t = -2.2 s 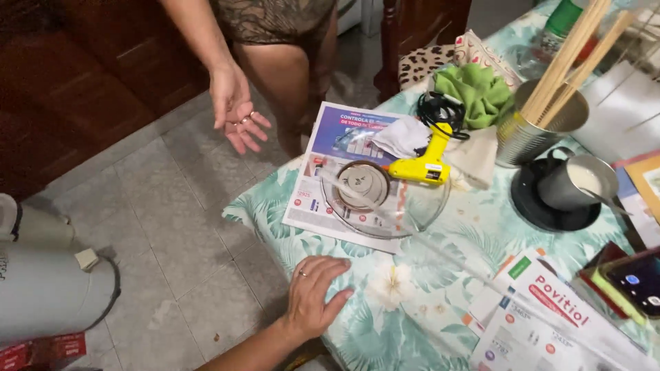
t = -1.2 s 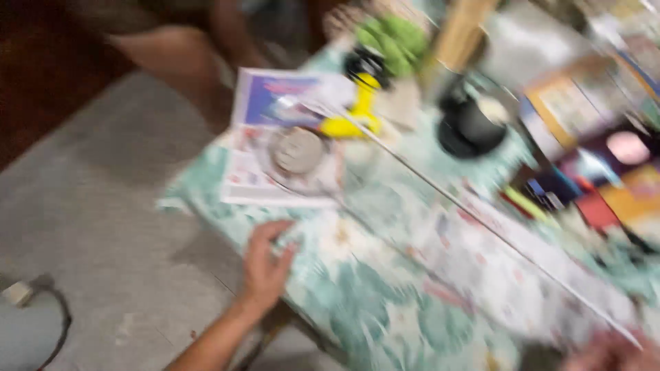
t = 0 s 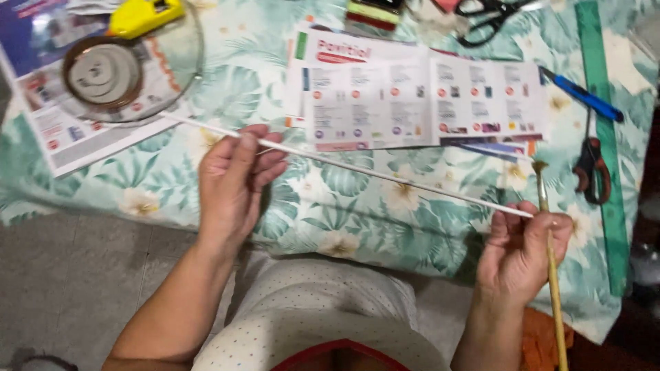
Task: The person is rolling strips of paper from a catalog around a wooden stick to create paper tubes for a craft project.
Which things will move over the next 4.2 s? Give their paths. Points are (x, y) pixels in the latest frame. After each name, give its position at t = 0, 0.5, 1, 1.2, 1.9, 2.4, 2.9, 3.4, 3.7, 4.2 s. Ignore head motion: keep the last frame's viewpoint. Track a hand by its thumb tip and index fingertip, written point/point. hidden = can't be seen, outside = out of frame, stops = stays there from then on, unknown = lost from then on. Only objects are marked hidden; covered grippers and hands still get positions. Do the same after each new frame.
white rolled paper tube: (349, 166) (317, 161) (238, 108) (265, 119) (357, 168) (377, 109) (399, 44) (386, 46) stops
thin wooden skewer: hidden (545, 215) (471, 196) (343, 168) (343, 168) (343, 168) (324, 181) (305, 194) (252, 79) (240, 15)
wooden-handled paintbrush: (552, 268) (585, 305) (501, 243) (469, 220) (430, 207) (521, 142) (549, 118) (579, 75) (578, 50) (576, 73)
catalog paper strip with price listings: (425, 103) (425, 103) (425, 103) (425, 103) (425, 103) (425, 103) (418, 158) (389, 156) stops
left hand: (251, 137)/(265, 136) (228, 128)/(237, 131) (110, 136)/(109, 127) (168, 130)/(164, 123) (273, 135)/(269, 125) (298, 112)/(287, 90) (328, 191)/(342, 178) (300, 189)/(303, 181) (220, 115)/(226, 96) (223, 64)/(227, 30)
right hand: (544, 215)/(545, 220) (582, 222)/(582, 221) (544, 213)/(565, 216) (462, 172)/(477, 171) (402, 168)/(395, 158) (505, 103)/(502, 102) (542, 66)/(531, 58) (578, 86)/(594, 87) (587, 90)/(596, 75) (435, 164)/(443, 121)

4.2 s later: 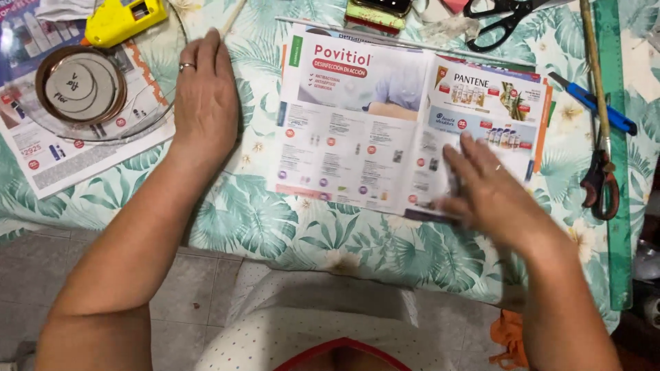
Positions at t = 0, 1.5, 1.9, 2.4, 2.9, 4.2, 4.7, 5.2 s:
white rolled paper tube: (407, 43) (407, 43) (407, 43) (407, 43) (407, 43) (407, 43) (410, 67) (320, 131)
thin wooden skewer: (233, 19) (212, 28) stops
catalog paper strip with price listings: (397, 167) (397, 167) (397, 167) (397, 167) (389, 168) (356, 230) stops
stack of Povitiol catalog pages: (418, 88) (418, 88) (418, 88) (418, 88) (418, 88) (418, 88) (412, 112) (389, 127)
left hand: (216, 76)/(219, 39) (321, 116)/(321, 86) (325, 143)/(330, 107) (328, 137)/(335, 102) (338, 190)/(352, 142) (299, 82)/(299, 67) (297, 120)/(295, 96) (284, 134)/(284, 111)
right hand: (444, 188)/(453, 139) outside outside unknown

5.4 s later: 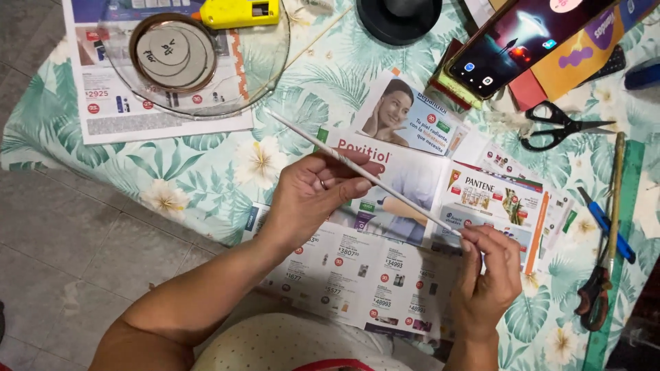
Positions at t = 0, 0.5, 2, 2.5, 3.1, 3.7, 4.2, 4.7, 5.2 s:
white rolled paper tube: (366, 173) (360, 148) (343, 150) (354, 151) (383, 169) hidden hidden hidden hidden
catalog paper strip with price listings: (366, 278) (366, 278) (366, 278) (366, 278) (366, 278) (366, 278) (367, 257) (356, 221) (333, 228)
stack of Povitiol catalog pages: (438, 194) (438, 194) (438, 194) (438, 194) (438, 194) (424, 196) (449, 185) stops
left hand: (366, 185)/(369, 160) (361, 171)/(362, 154) (335, 159)/(338, 144) (337, 156)/(349, 151) (342, 162)/(347, 161) (374, 242)/(388, 189) (357, 267)/(390, 230) (350, 240)/(394, 212) (273, 257)/(298, 220)
right hand: (470, 237)/(466, 229) (460, 240)/(451, 232) (448, 244)/(447, 239) (451, 247)/(450, 239) (445, 255)/(439, 242) (509, 157)/(512, 164) (478, 317)/(517, 270) (433, 326)/(453, 300) (446, 329)/(464, 312)

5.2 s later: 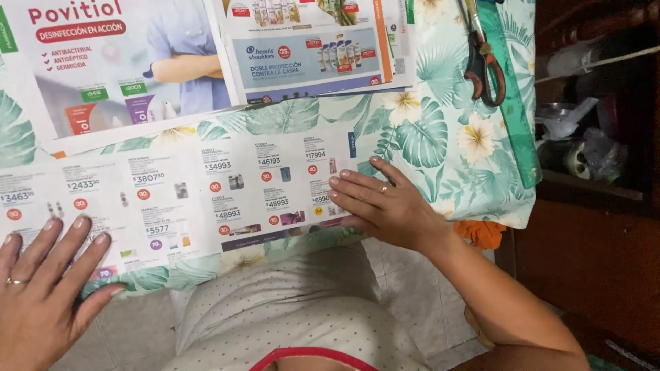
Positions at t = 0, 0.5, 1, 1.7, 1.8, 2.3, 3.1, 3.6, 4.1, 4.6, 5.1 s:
catalog paper strip with price listings: (196, 201) (190, 206) (208, 198) (201, 183) (206, 178) (212, 176) (208, 175) (198, 182) (216, 178) (229, 178) (225, 175)
left hand: (121, 288)/(104, 239) (108, 288)/(103, 257) (91, 282)/(81, 273) (15, 252)/(8, 241) (13, 229)/outside (5, 195)/outside (43, 204)/(59, 171) (154, 221)/(114, 166) (164, 210)/(107, 173) (152, 216)/(82, 191) (108, 223)/(40, 213)
right hand: (342, 218)/(333, 196) (319, 253)/(319, 219) (195, 256)/(174, 240) (338, 172)/(339, 177) (334, 159)/(342, 167) (329, 145)/(359, 162) (316, 142)/(336, 135) (312, 141)/(303, 130) (249, 170)/(284, 153) (229, 172)/(203, 163) (219, 190)/(197, 165)

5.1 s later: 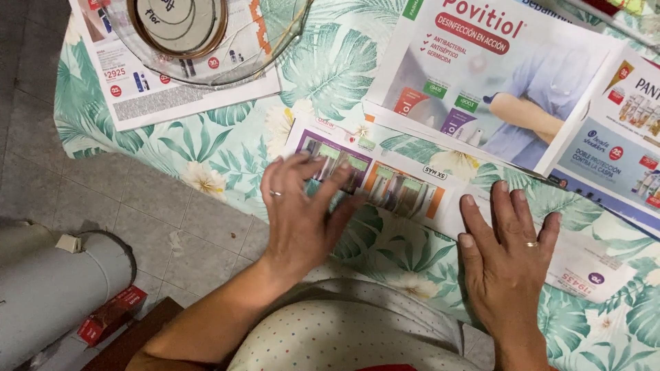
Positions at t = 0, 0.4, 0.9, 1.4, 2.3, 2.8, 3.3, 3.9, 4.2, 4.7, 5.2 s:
catalog paper strip with price listings: (449, 206) (449, 207) (445, 205) (446, 209) (449, 208) (449, 215) (451, 212) (461, 216) (448, 213) (451, 214) (447, 217)
left hand: (360, 192)/(347, 164) (333, 161)/(293, 129) (311, 148)/(291, 124) (324, 143)/(315, 129) (311, 141)/(317, 124) (314, 141)/(318, 122) (312, 140)/(315, 122) (317, 137)/(304, 105) (364, 188)/(421, 160) (419, 213)/(425, 152) (362, 201)/(371, 141)
right hand: (468, 234)/(468, 201) (464, 235)/(468, 200) (474, 235)/(486, 197) (470, 237)/(488, 200) (462, 243)/(472, 198) (439, 207)/(428, 183) (397, 220)/(389, 184) (407, 209)/(392, 182) (408, 222)/(392, 188) (446, 234)/(456, 191) (559, 291)/(598, 254)

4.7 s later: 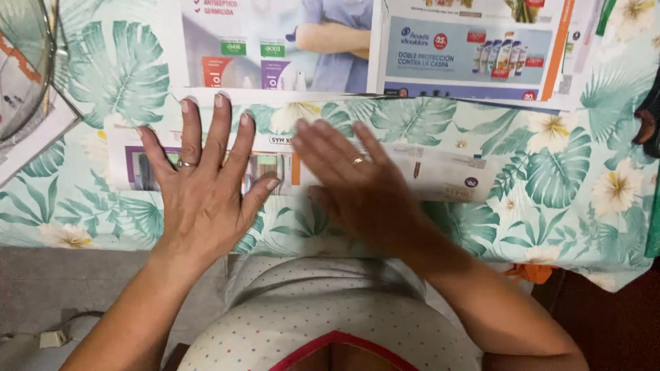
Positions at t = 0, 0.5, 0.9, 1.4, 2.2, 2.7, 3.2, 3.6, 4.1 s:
catalog paper strip with price listings: (304, 165) (306, 170) (314, 179) (315, 174) (283, 162) (360, 195) (385, 186) (394, 181) (381, 186)
left hand: (277, 177)/(249, 115) (219, 189)/(190, 126) (285, 202)/(275, 197) (225, 202)/(214, 195) (106, 185)/(105, 190) (423, 190)/(433, 159) (505, 205)/(519, 154) (506, 204)/(534, 169) (490, 199)/(533, 186)
right hand: (305, 187)/(294, 142) (445, 193)/(459, 143) (315, 214)/(319, 214) (398, 202)/(407, 209) (497, 202)/(500, 206) unknown

